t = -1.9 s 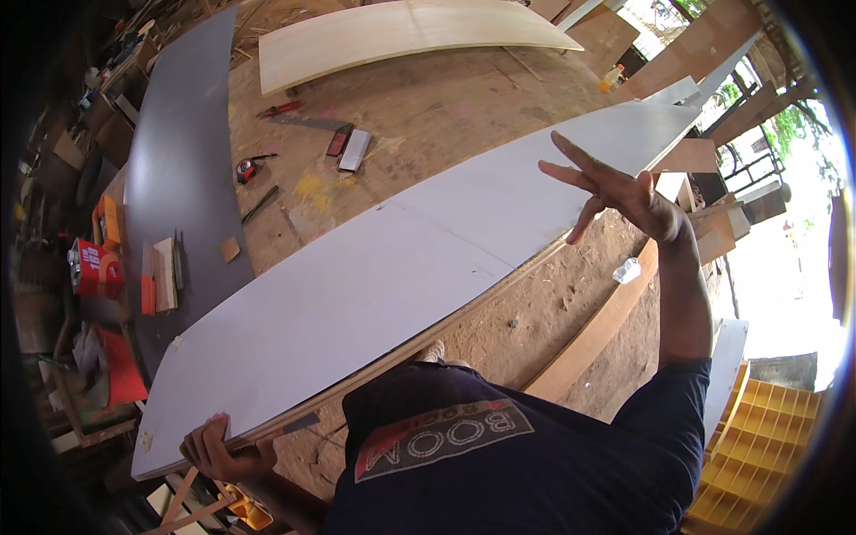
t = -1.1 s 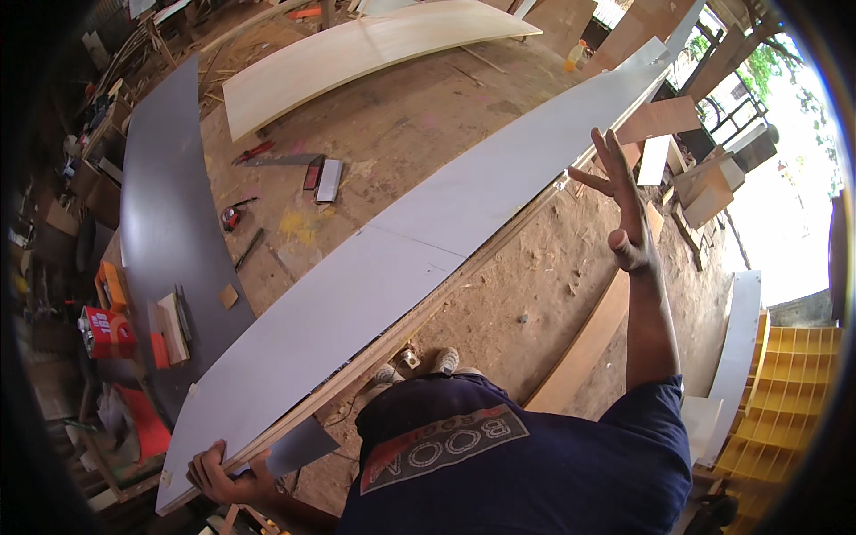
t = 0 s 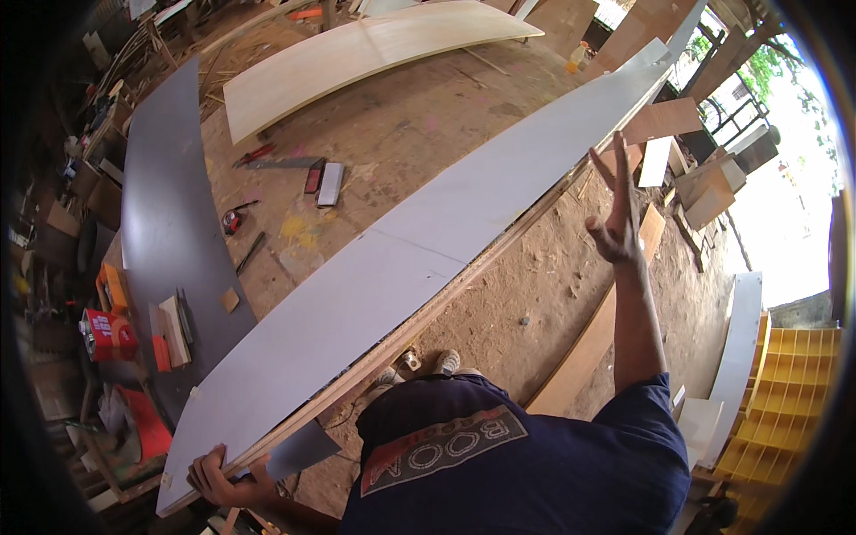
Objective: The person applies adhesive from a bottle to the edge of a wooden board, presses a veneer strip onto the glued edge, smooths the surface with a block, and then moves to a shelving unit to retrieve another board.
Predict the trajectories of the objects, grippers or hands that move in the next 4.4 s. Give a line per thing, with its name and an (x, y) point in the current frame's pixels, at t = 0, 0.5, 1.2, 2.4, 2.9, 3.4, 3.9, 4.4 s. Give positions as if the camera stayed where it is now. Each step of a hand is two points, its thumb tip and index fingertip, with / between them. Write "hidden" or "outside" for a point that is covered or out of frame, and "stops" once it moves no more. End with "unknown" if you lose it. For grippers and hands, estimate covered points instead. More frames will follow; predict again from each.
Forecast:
long white laminated plywood board: (415, 250) (415, 251) (414, 249) (376, 265) (372, 266) (351, 287) stops
left hand: (249, 449)/(219, 453) (255, 452)/(218, 454) (257, 447)/(220, 452) (248, 434)/(212, 442) (253, 428)/(211, 439) stops
right hand: (586, 225)/(625, 140) (569, 273)/(612, 158) (582, 269)/(627, 155) (439, 411)/(467, 253) (391, 444)/(375, 335) (445, 447)/(413, 271) (492, 389)/(423, 250) (382, 445)/(338, 342)

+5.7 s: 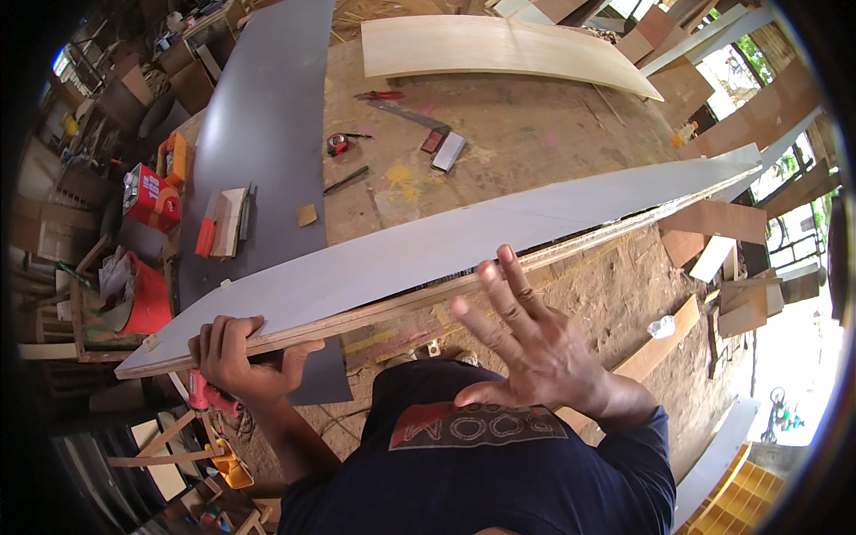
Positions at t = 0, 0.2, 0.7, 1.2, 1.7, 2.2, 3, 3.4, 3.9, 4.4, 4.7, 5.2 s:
long white laminated plywood board: (515, 227) (516, 226) (510, 224) (486, 234) (463, 239) (434, 240) (409, 263) (428, 213) (398, 201) (371, 198) (363, 186) (471, 149)
black cloth rag: hidden hidden hidden hidden hidden hidden (241, 351) (241, 351) (241, 351) (241, 351) (249, 342) (318, 331)
left hand: (316, 333)/(257, 332) (319, 333)/(256, 331) (314, 333)/(259, 331) (313, 332)/(260, 329) (318, 338)/(265, 333) (312, 325)/(267, 324) (312, 309)/(259, 314) (302, 245)/(234, 250) (293, 212)/(231, 216) (297, 200)/(236, 191) (293, 194)/(231, 203) (284, 181)/(228, 195)
right hand: (459, 402)/(456, 297) (439, 421)/(406, 346) (451, 391)/(442, 307) (370, 436)/(305, 382) (394, 413)/(349, 337) (507, 334)/(516, 275) (628, 208)/(612, 206) (547, 209)/(537, 204) (400, 291)/(397, 277) (272, 347)/(245, 329) (272, 352)/(249, 334) (331, 329)/(315, 315)

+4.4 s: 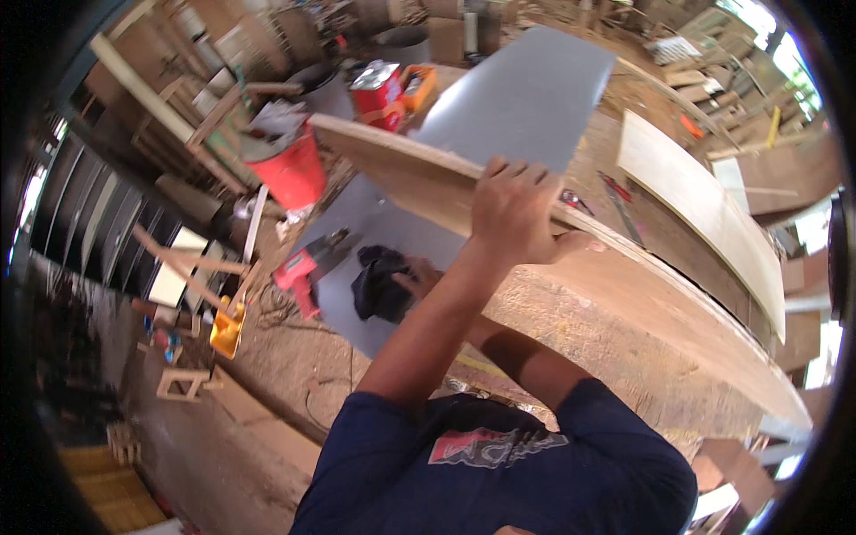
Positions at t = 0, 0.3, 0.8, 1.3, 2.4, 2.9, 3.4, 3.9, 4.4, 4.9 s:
long white laminated plywood board: (649, 297) (644, 291) (682, 306) (715, 341) (686, 372) (666, 380) (645, 374) (629, 366) (642, 364) (630, 364)
black cloth rag: (383, 284) (384, 284) (451, 326) (579, 368) (665, 401) (643, 468) (633, 479) (607, 469) (607, 455) (603, 459)
left hand: (597, 251)/(554, 197) (598, 244)/(545, 202) (585, 223)/(542, 191) (570, 221)/(527, 183) (516, 329)/(475, 283) (492, 361)/(461, 318) (465, 377)/(452, 363) (455, 365)/(480, 355) (490, 365)/(514, 356) (494, 379)/(514, 367)
right hand: (404, 306)/(397, 274) (390, 306)/(384, 276) (456, 332)/(453, 311) (573, 373)/(583, 357) (644, 396)/(663, 393) (660, 471)/(663, 450) (661, 465)/(654, 458) (604, 451)/(623, 447) (621, 452)/(622, 441) (617, 455)/(612, 444)

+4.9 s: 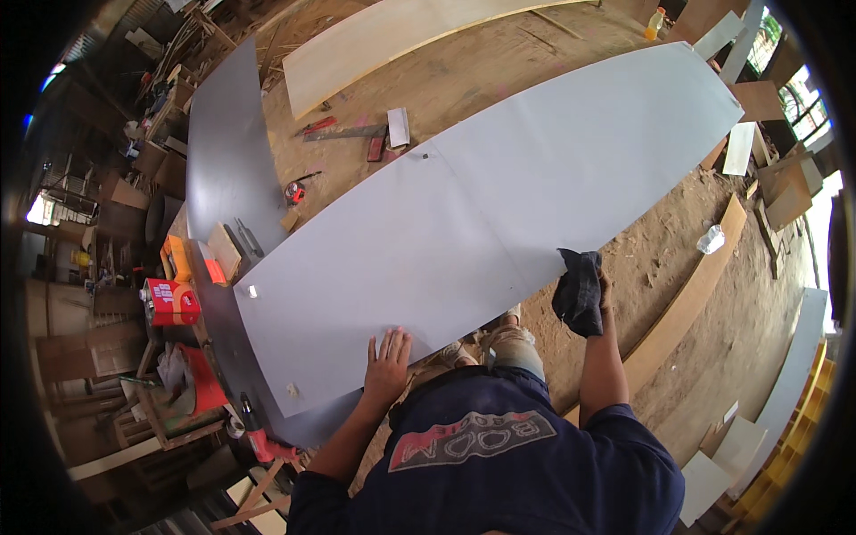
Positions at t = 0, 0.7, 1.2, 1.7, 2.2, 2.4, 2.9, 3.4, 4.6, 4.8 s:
black cloth rag: (578, 292) (592, 332) (473, 333) (597, 265) (562, 277) (564, 321) (557, 299) (525, 347) (374, 362) (382, 373)
left hand: (403, 361)/(404, 336) (421, 358)/(406, 325) (443, 363)/(433, 337) (416, 373)/(398, 343) (417, 375)/(398, 340) (417, 372)/(397, 338) (417, 375)/(398, 340) (423, 367)/(406, 338) (377, 351)/(387, 332) (379, 353)/(383, 342)
right hand: (591, 267)/(576, 265) (614, 313)/(586, 300) (495, 320)/(494, 291) (604, 258)/(597, 242) (567, 277)/(552, 266) (572, 294)/(557, 285) (570, 280)/(559, 266) (554, 317)/(546, 296) (419, 352)/(384, 345) (427, 371)/(387, 370)

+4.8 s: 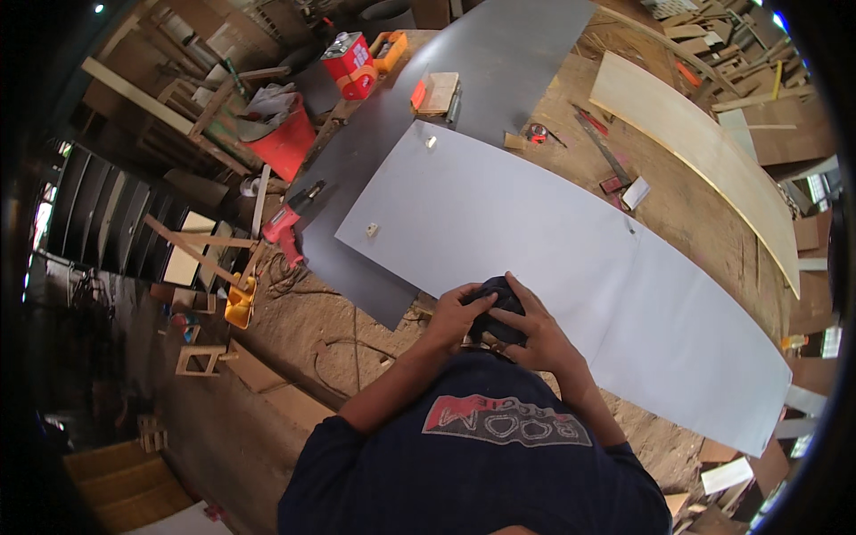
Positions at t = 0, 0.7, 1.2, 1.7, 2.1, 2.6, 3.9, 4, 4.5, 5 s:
black cloth rag: (495, 310) (317, 225) (335, 208) stops
wooden block with orange scraper: (435, 94) (435, 94) (435, 94) (435, 94) (444, 82) (435, 88) (647, 445) (652, 433) (638, 408) (634, 358)
left hand: (494, 294)/(498, 290) (309, 229)/(300, 222) (360, 225)/(352, 209) (362, 225)/(353, 209) (365, 224)/(355, 208) (367, 226)/(356, 210) (551, 378)/(549, 374) (557, 368)/(554, 365) (562, 365)/(562, 373) (551, 402)/(556, 405)
right hand: (508, 343)/(493, 312) (538, 232)/(542, 216) (514, 204)/(522, 196) (419, 101)/(458, 102) (440, 105)/(477, 98) (447, 99)/(452, 101) (634, 453)/(647, 444) (649, 447)/(661, 434) (636, 417)/(631, 402) (632, 356)/(627, 342)

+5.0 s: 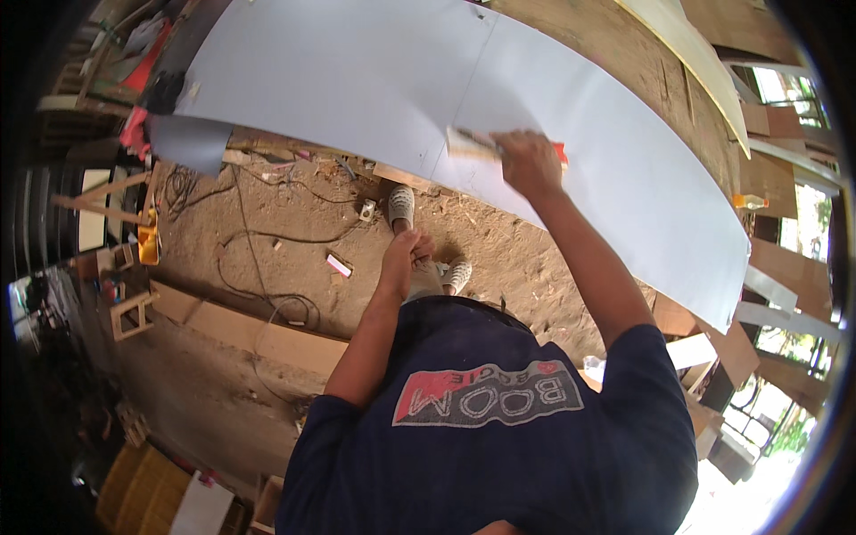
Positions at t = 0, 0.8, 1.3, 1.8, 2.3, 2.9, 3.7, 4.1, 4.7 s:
wooden block with orange scraper: (503, 148) (489, 169) (531, 202) (467, 124) (475, 177) (488, 164) (487, 98) (469, 90) (470, 117)
left hand: (413, 230)/(425, 235) (441, 262)/(449, 263) (405, 275)/(415, 275) (421, 254)/(430, 258) (389, 286)/(397, 286) (383, 264)/(382, 257) (408, 182)/(410, 188) (402, 172)/(402, 183) (406, 175)/(390, 199)
right hand: (508, 154)/(495, 136) (496, 160)/(491, 150) (558, 198)/(536, 184) (477, 116)/(466, 106) (497, 173)/(484, 157) (503, 161)/(494, 150) (503, 115)/(498, 107) (486, 125)/(478, 109) (479, 150)/(478, 140)

